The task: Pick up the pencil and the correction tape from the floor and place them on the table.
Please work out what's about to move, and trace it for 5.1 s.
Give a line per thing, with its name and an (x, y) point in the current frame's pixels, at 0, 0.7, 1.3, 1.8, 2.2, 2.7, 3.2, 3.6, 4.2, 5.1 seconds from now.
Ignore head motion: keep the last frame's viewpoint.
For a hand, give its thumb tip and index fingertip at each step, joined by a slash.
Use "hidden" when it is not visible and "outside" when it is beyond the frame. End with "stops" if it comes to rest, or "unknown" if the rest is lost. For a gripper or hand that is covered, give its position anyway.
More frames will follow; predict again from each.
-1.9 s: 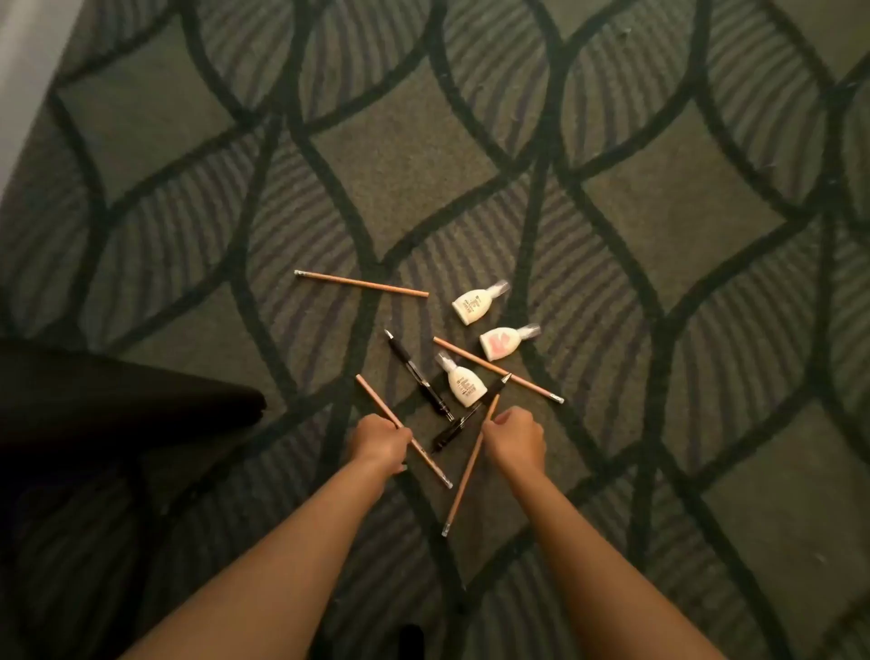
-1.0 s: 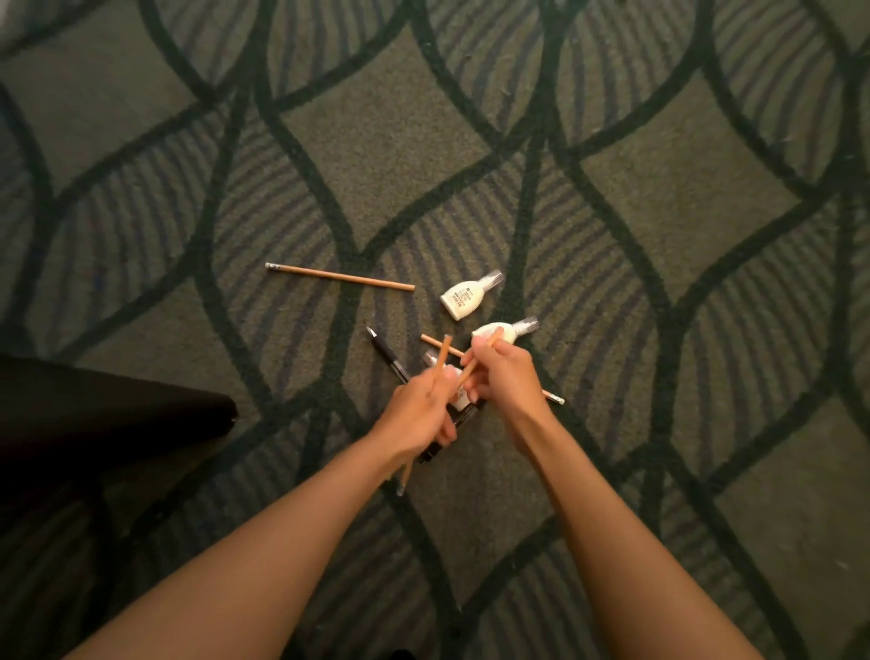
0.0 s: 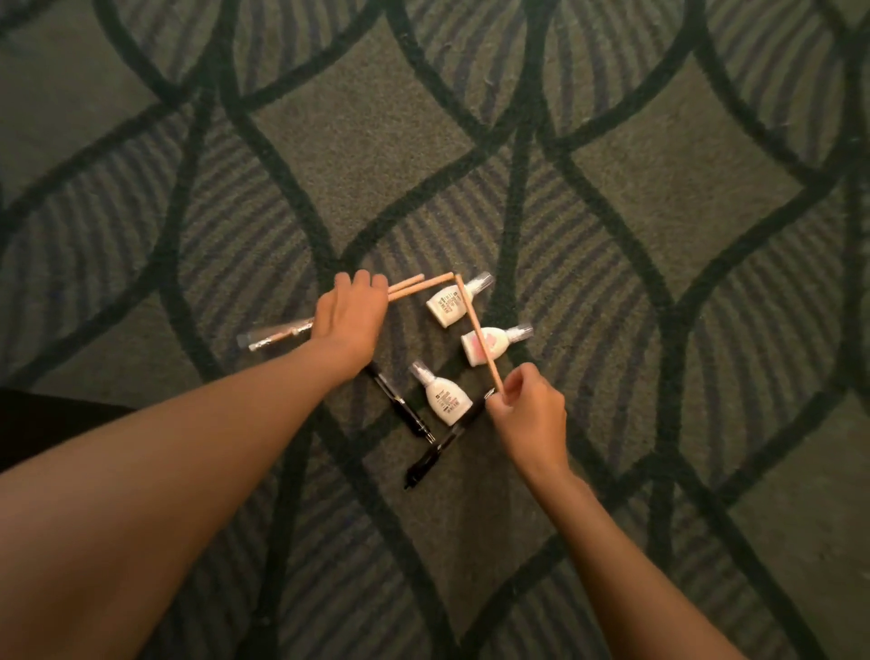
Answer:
wooden pencil: (353, 310) (343, 348) (365, 396) (372, 378) (344, 347) (440, 278) (420, 321) (423, 303) hidden hidden
black pen: (401, 404) (401, 404) (385, 389) (397, 376) (353, 335) (440, 264) (435, 301) (494, 304) hidden hidden
black pen: (449, 438) (449, 438) (459, 430) (425, 382) (360, 355) (456, 261) hidden hidden hidden hidden
white correction tape with pink label: (489, 343) (489, 343) (489, 343) (489, 343) (489, 343) (488, 342) (518, 363) (636, 332) hidden hidden
white correction tape: (453, 302) (453, 302) (453, 302) (453, 302) (453, 302) (459, 297) (448, 294) (477, 246) hidden hidden
left hand: (368, 296)/(373, 281) (338, 312)/(316, 311) (381, 360)/(366, 370) (443, 377)/(419, 385) (375, 341)/(369, 342) (463, 295)/(437, 272) (468, 312)/(427, 304) (518, 261)/(474, 275) unknown
right hand: (493, 390)/(498, 388) (449, 376)/(442, 405) (470, 401)/(469, 414) (436, 358)/(433, 371) (411, 383)/(421, 365) (488, 318)/(506, 351) (538, 331)/(533, 346) (681, 251)/(677, 292) unknown

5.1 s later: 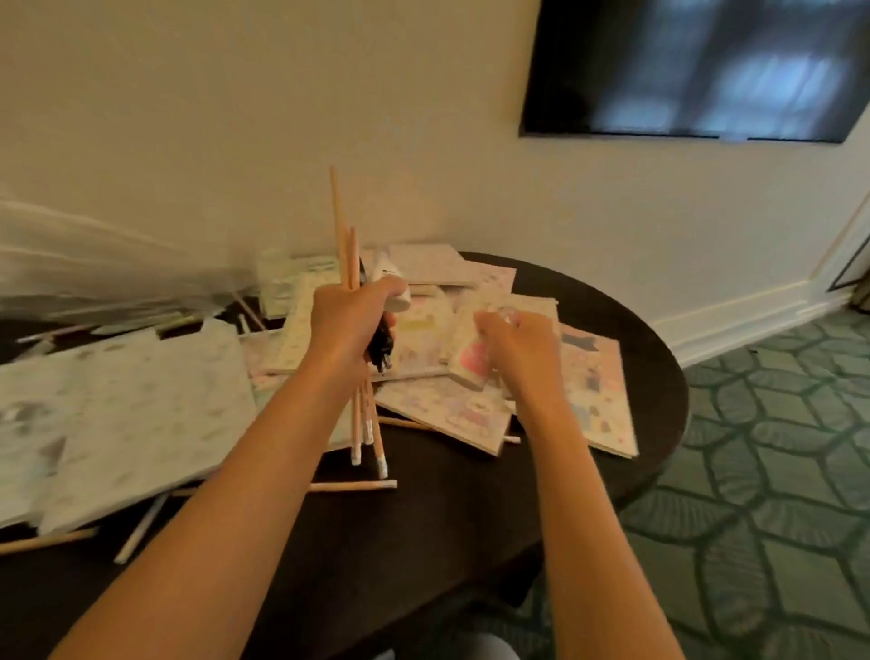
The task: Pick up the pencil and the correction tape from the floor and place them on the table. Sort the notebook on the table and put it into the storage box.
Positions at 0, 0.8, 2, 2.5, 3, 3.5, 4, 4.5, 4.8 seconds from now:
wooden pencil: (348, 306) (122, 311) hidden hidden hidden hidden hidden hidden hidden
black pen: (372, 316) (114, 351) (139, 326) hidden hidden hidden hidden hidden hidden
white correction tape with pink label: (477, 358) (243, 331) (235, 326) (235, 329) (235, 329) (235, 329) (235, 329) (235, 329) hidden
white correction tape: (391, 283) (185, 332) (205, 324) (205, 324) (205, 324) hidden hidden hidden hidden
clear plastic bag: hidden (117, 242) (117, 242) (117, 242) (135, 230) (133, 242) (188, 286) (213, 273) (230, 277)
white patterned notebook: (152, 419) (152, 419) (152, 419) (152, 419) (152, 419) (152, 419) (152, 419) (161, 409) (117, 393)
left hand: (408, 283)/(399, 298) (176, 334)/(135, 332) (107, 336)/(143, 320) (100, 261)/(120, 255) (157, 234)/(132, 201) (106, 296)/(129, 274) (115, 323)/(84, 279) (102, 406)/(60, 405) (59, 347)/(54, 337)
right hand: (477, 318)/(478, 332) (226, 309)/(237, 308) (220, 291)/(215, 300) (221, 253)/(237, 238) (233, 249)/(229, 251) (263, 278)/(308, 271) (236, 346)/(225, 299) (195, 387)/(196, 358) (225, 359)/(219, 334)

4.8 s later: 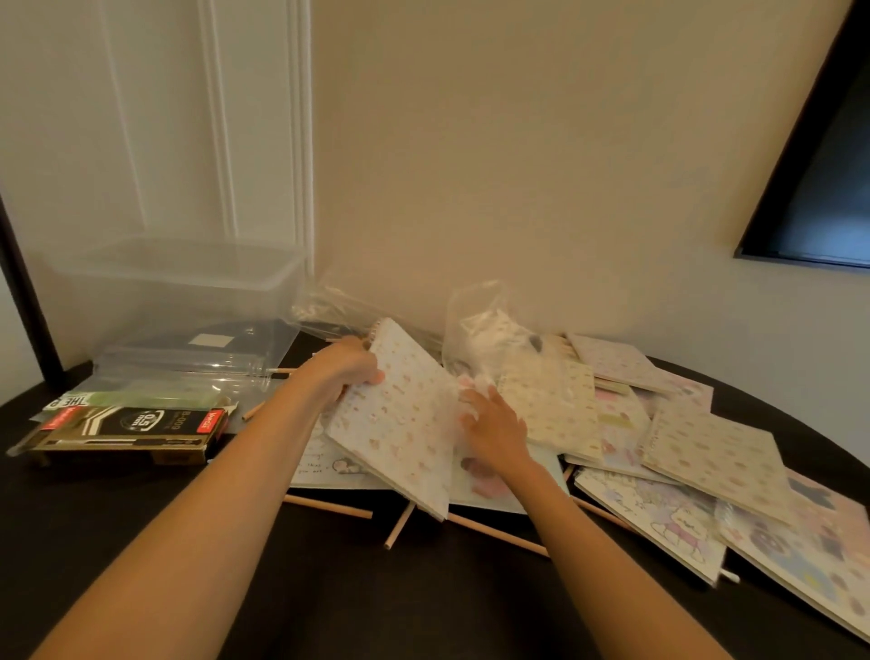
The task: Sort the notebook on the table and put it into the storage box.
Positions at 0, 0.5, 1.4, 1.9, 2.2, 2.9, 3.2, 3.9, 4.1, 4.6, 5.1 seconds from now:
clear plastic bag: (487, 347) (495, 339) (494, 358) (508, 356) (521, 363) (502, 357) (504, 348) (436, 346) (411, 358) (409, 374) (409, 374)
white patterned notebook: (397, 415) (418, 381) (575, 392) (575, 414) (577, 421) (515, 363) (499, 335) (424, 332) (401, 349) (398, 369) (398, 369)
left hand: (381, 373)/(371, 364) (419, 332)/(426, 330) (517, 417)/(499, 354) (466, 368)/(463, 383) (464, 345)/(467, 367) (496, 355)/(501, 355) (495, 369)/(502, 363) (403, 354)/(405, 361) (377, 367)/(376, 371) (384, 379)/(365, 343) (517, 387)/(517, 385)
right hand: (468, 410)/(461, 388) (501, 417)/(480, 389) (615, 408)/(613, 406) (624, 438)/(619, 438) (629, 433)/(625, 428) (530, 392)/(516, 382) (499, 368)/(475, 363) (422, 365)/(428, 347) (420, 393)/(425, 372) (478, 405)/(470, 415) (591, 410)/(596, 417)

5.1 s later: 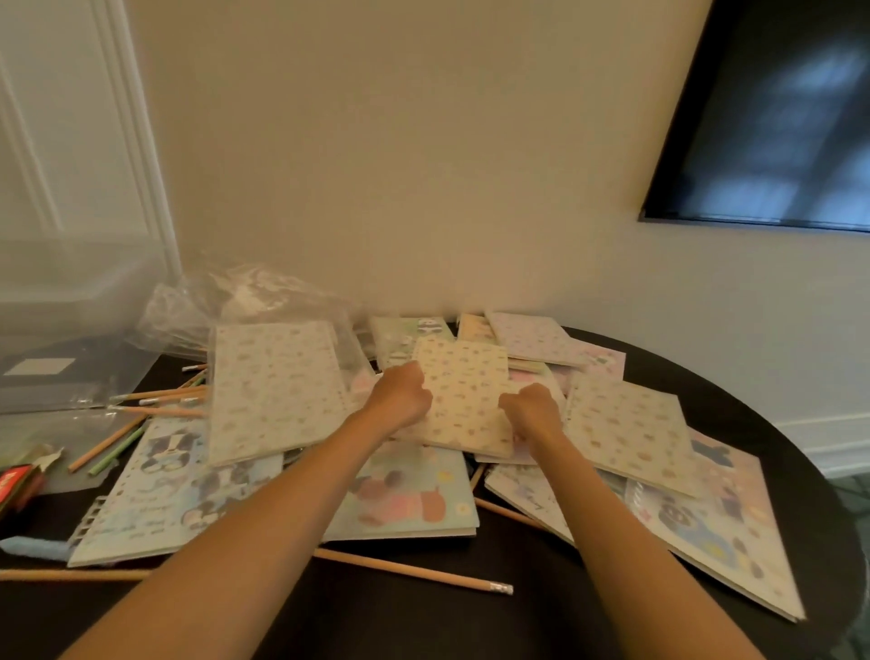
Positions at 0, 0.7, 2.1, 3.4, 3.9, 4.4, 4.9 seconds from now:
yellow patterned notebook: (458, 395) (501, 343) (417, 445) (323, 429) (297, 383) (286, 384) (268, 387)
left hand: (420, 385)/(423, 381) (460, 344)/(454, 382) (305, 401)/(311, 398) (298, 413)/(303, 386) (340, 362)/(352, 345) (338, 388)/(356, 366) (349, 410)/(347, 418)
right hand: (501, 399)/(507, 407) (508, 372)/(517, 353) (483, 437)/(482, 410) (392, 464)/(387, 442) (345, 422)/(351, 389) (329, 444)/(318, 445) (386, 443)/(375, 437)

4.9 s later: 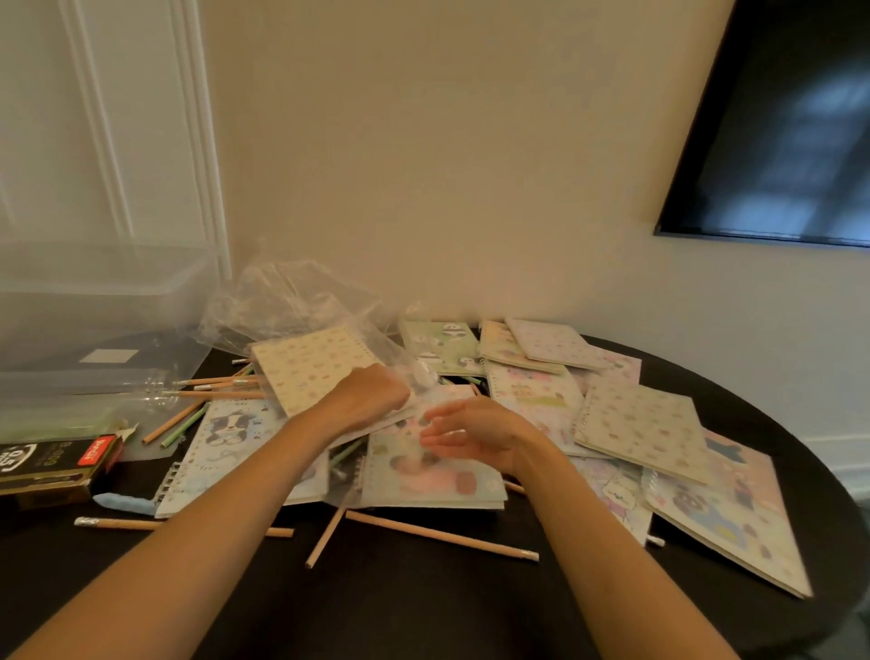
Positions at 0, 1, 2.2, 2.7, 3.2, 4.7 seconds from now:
cream patterned notebook: (643, 429) (635, 407) (501, 386) (477, 447) (442, 418) (341, 379)
left hand: (399, 396)/(399, 402) (587, 405)/(588, 395) (364, 386)/(370, 356) (353, 379)/(342, 407) (329, 403)/(328, 422) (377, 357)/(386, 369)
right hand: (432, 427)/(420, 422) (677, 427)/(688, 415) (558, 396)/(554, 380) (537, 416)/(558, 403) (529, 413)/(538, 396) (381, 414)/(382, 390)

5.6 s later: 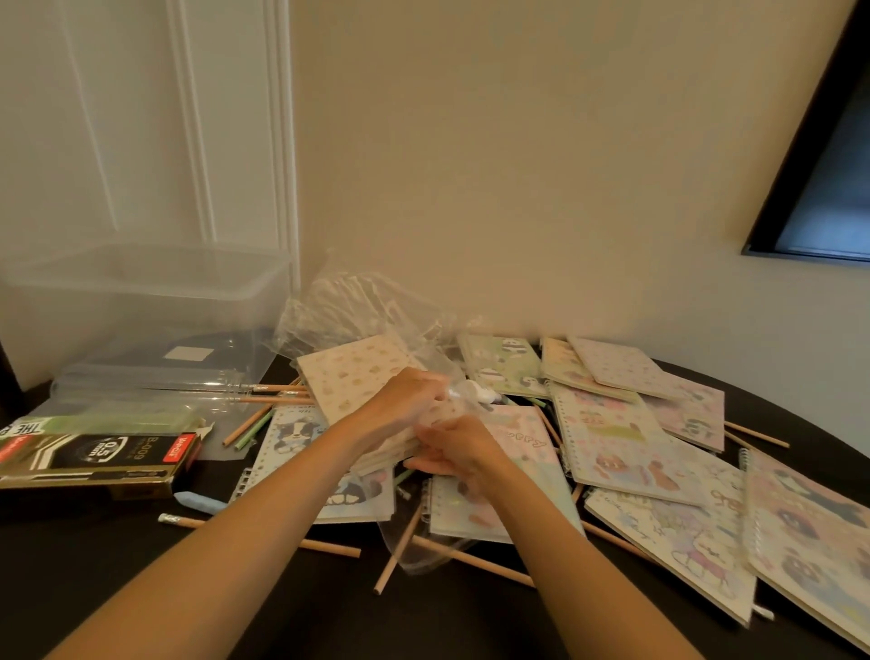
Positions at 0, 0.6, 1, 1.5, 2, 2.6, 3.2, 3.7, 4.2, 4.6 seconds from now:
clear plastic bag: (381, 399) (361, 400) (361, 400) (361, 400) (361, 400) (373, 391) (381, 379) (377, 383) (385, 386) (385, 389)
pink patterned notebook: (624, 369) (624, 369) (630, 364) (639, 349) (584, 379) (562, 430) (530, 461) (507, 458) (440, 454) (427, 433)
left hand: (443, 390)/(445, 380) (552, 354)/(560, 363) (603, 359)/(594, 361) (609, 348)/(610, 340) (531, 307)/(541, 315) (417, 429)/(428, 377) (383, 430)/(385, 421) (367, 438)/(370, 429) (389, 438)/(378, 431) (449, 385)/(458, 377)
right hand: (412, 430)/(410, 441) (624, 394)/(616, 387) (673, 380)/(678, 376) (661, 383)/(682, 379) (651, 357)/(669, 358) (638, 424)/(637, 396) (621, 452)/(633, 433) (601, 459)/(611, 439) (494, 486)/(499, 468) (477, 464)/(480, 431)

